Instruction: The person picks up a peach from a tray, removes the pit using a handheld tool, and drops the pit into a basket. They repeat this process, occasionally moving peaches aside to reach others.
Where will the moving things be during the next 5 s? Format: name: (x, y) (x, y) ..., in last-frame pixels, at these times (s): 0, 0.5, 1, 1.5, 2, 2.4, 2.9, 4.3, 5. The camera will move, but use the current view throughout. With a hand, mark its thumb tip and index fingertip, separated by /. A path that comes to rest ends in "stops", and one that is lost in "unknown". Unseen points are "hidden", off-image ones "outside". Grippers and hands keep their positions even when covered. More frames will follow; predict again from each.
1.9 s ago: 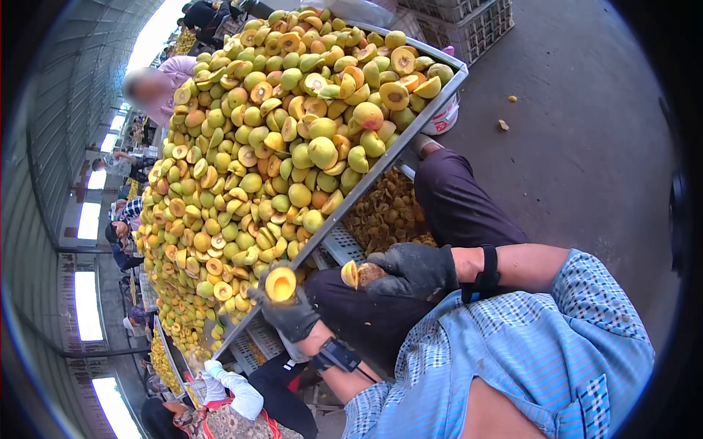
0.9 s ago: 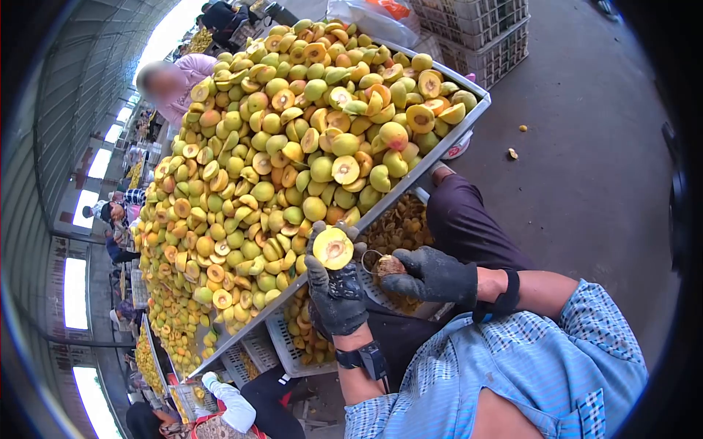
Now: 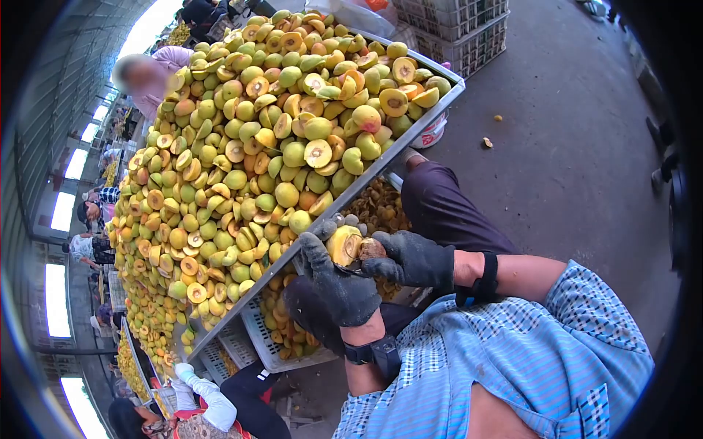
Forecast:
wooden-handled loop pitting tool: (370, 250) (366, 258) (366, 271) (365, 276) (403, 253) (397, 239) (382, 254) (380, 234) (373, 253)
peach half: (345, 246) (343, 244) (344, 261) (279, 297) hidden hidden hidden hidden hidden
peach half: (317, 154) (317, 154) (317, 154) (317, 154) (317, 154) (317, 176) (345, 231) (355, 239) (351, 243)
left hand: (301, 244)/(331, 223) (305, 239)/(333, 227) (301, 251)/(338, 250) (247, 298)/(262, 288) (308, 169)/(290, 156) (320, 179)/(306, 165) (346, 236)/(326, 213) (352, 234)/(348, 218) (319, 239)/(332, 221)
right hand: (366, 268)/(370, 262) (360, 271)/(363, 280) (363, 286)/(369, 298) (368, 292)/(383, 298) (408, 271)/(419, 257) (403, 259)/(413, 247) (386, 275)/(394, 257) (377, 257)/(391, 238) (370, 275)/(384, 257)

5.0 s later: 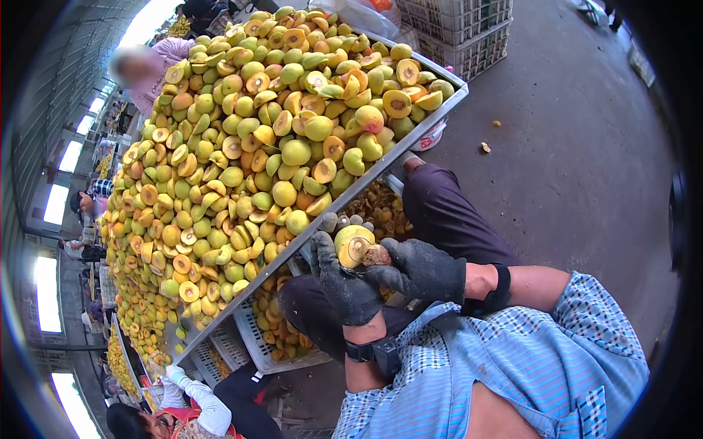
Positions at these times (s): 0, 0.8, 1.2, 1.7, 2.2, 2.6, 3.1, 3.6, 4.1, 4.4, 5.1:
wooden-handled loop pitting tool: (375, 256) (367, 248) (363, 254) (362, 272) (366, 278) (364, 264) (403, 233) (404, 242) (332, 276) stops
peach half: (354, 245) (333, 240) (332, 257) (344, 290) (302, 266) hidden hidden hidden hidden hidden hidden
peach half: hidden hidden hidden hidden hidden hidden hidden (242, 172) (287, 260) (298, 278) (298, 281)
left hand: (321, 240)/(335, 222) (310, 238)/(330, 222) (306, 239)/(330, 228) (317, 277)/(331, 252) (252, 260)/(280, 247) (221, 261)/(220, 253) (307, 108)/(288, 98) (243, 171)/(235, 166) (253, 289)/(265, 250) (263, 298)/(275, 255) (248, 291)/(281, 257)
right hand: (372, 278)/(386, 259) (364, 269)/(356, 262) (358, 270)/(352, 275) (355, 294)/(345, 294) (367, 301)/(357, 284) (367, 277)/(376, 271) (409, 254)/(412, 244) (418, 276)/(408, 258) (337, 298)/(346, 276) (334, 304)/(347, 282) (334, 305)/(335, 284)

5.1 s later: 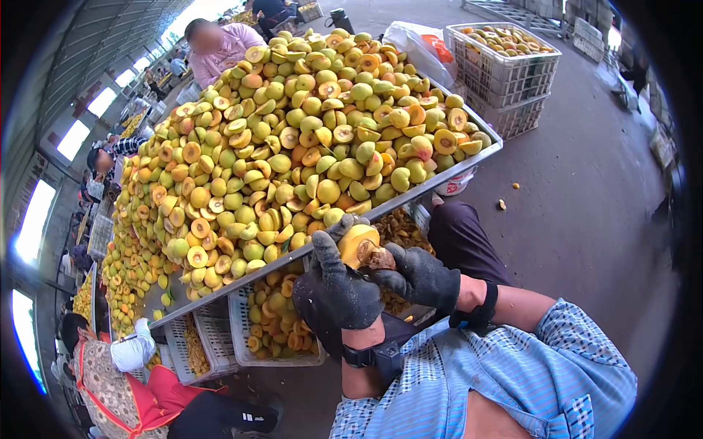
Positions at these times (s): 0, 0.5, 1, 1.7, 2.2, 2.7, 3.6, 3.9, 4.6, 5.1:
wooden-handled loop pitting tool: (379, 258) (383, 245) (372, 257) (388, 263) (396, 267) (425, 246) (379, 256) (391, 248) (387, 257) (398, 252)
peach half: (358, 245) (360, 231) (346, 246) (328, 250) hidden hidden hidden hidden hidden hidden
peach half: hidden hidden hidden hidden hidden (288, 195) (361, 241) (377, 229) (384, 233) hidden
left hand: (311, 240)/(345, 222) (341, 224)/(355, 217) (324, 235)/(340, 232) (305, 249)/(318, 244) (291, 219)/(282, 213) (281, 190)/(286, 182) (319, 234)/(348, 219) (344, 215)/(368, 211) (353, 206)/(378, 219) (271, 228)/(258, 225)
right hand: (376, 280)/(377, 266) (382, 260)/(369, 259) (361, 268)/(349, 268) (364, 276)/(355, 275) (397, 284)/(406, 277) (423, 260)/(423, 256) (378, 275)/(384, 262) (390, 264)/(379, 262) (394, 261)/(385, 287) (400, 265)/(408, 264)

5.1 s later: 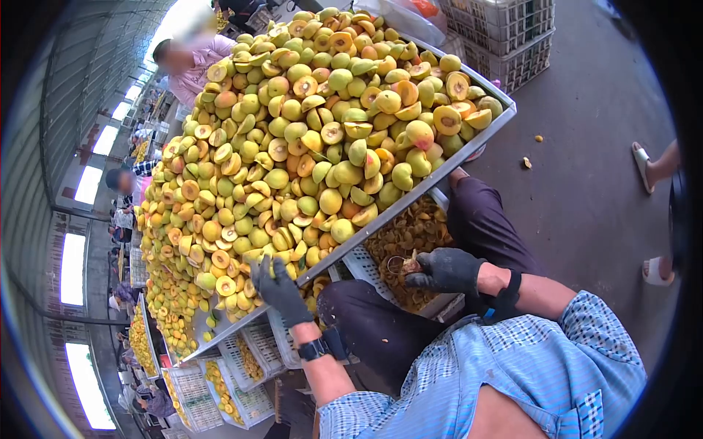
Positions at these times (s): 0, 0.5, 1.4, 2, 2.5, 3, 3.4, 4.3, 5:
wooden-handled loop pitting tool: (409, 264) (423, 267) (378, 283) (371, 294) (400, 297) (426, 278) (437, 258) (395, 281) (402, 295)
peach half: hidden (315, 218) (350, 281) (342, 287) (332, 293) hidden hidden hidden hidden
peach half: hidden hidden hidden hidden hidden hidden (311, 199) (374, 274) (380, 288)
peach pit: hidden hidden hidden hidden (384, 301) (413, 273) (429, 242) hidden hidden
left hand: (279, 257)/(268, 255) (306, 222)/(310, 205) (313, 285)/(339, 257) (312, 278)/(336, 265) (289, 296)/(319, 277) (344, 198)/(326, 170) (301, 201)/(311, 190) (343, 274)/(365, 254) (357, 292)/(373, 270)
right hand: (411, 282)/(422, 272) (423, 295)/(426, 282) (375, 304)/(377, 289) (376, 309)/(373, 313) (406, 311)/(410, 303) (429, 298)/(441, 282) (440, 281)/(448, 262) (391, 303)/(389, 288) (397, 319)/(375, 307)

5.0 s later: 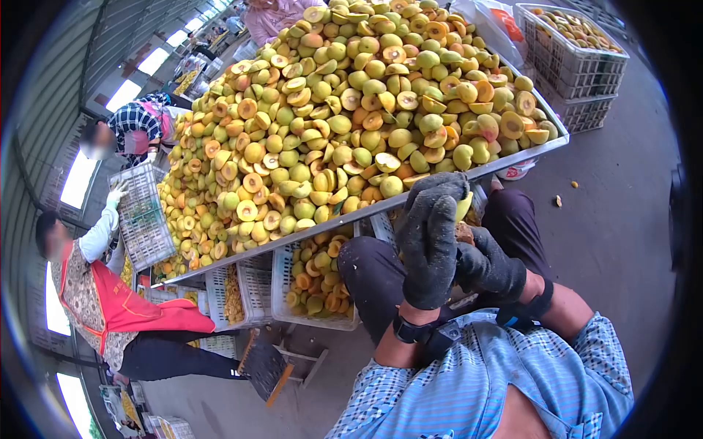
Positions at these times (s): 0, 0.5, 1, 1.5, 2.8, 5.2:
wooden-handled loop pitting tool: (464, 234) (456, 239) (451, 243) (447, 246) (454, 214) hidden
peach half: (464, 205) (446, 255) (363, 255) hidden hidden hidden
peach half: hidden hidden hidden hidden (432, 209) (395, 226)
left hand: (446, 198)/(458, 190) (447, 228)/(437, 232) (332, 235)/(333, 234) (360, 159)/(355, 161) (413, 219)/(415, 203) (368, 221)/(380, 208)
right hand: (457, 253)/(429, 245) (447, 282)/(421, 249) (460, 266)/(462, 259) (454, 259)/(461, 251) (449, 230)/(457, 187) (438, 250)/(432, 240)

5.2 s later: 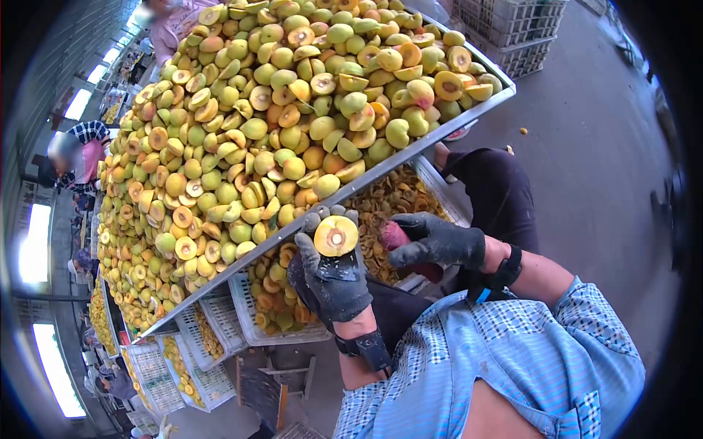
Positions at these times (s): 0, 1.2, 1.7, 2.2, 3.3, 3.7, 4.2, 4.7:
red-handled pitting tool: (395, 238) (392, 258) (389, 237) (400, 208) (422, 197) (425, 207) (397, 242) (392, 194)
peach half: (336, 236) (368, 256) (380, 224) (406, 178) (423, 175) (428, 184) (289, 268) hidden
left hand: (304, 238)/(313, 220) (328, 255)/(358, 241) (346, 213)/(369, 211) (383, 156)/(395, 169) (420, 153)/(421, 162) (414, 151)/(426, 167) (266, 252)/(277, 246) (347, 186)/(335, 176)
right hand: (390, 257)/(381, 243) (383, 282)/(372, 260) (383, 257)/(378, 246) (396, 222)/(394, 222) (416, 225)/(407, 221) (420, 237)/(394, 219) (405, 250)/(407, 249) (385, 207)/(381, 211)

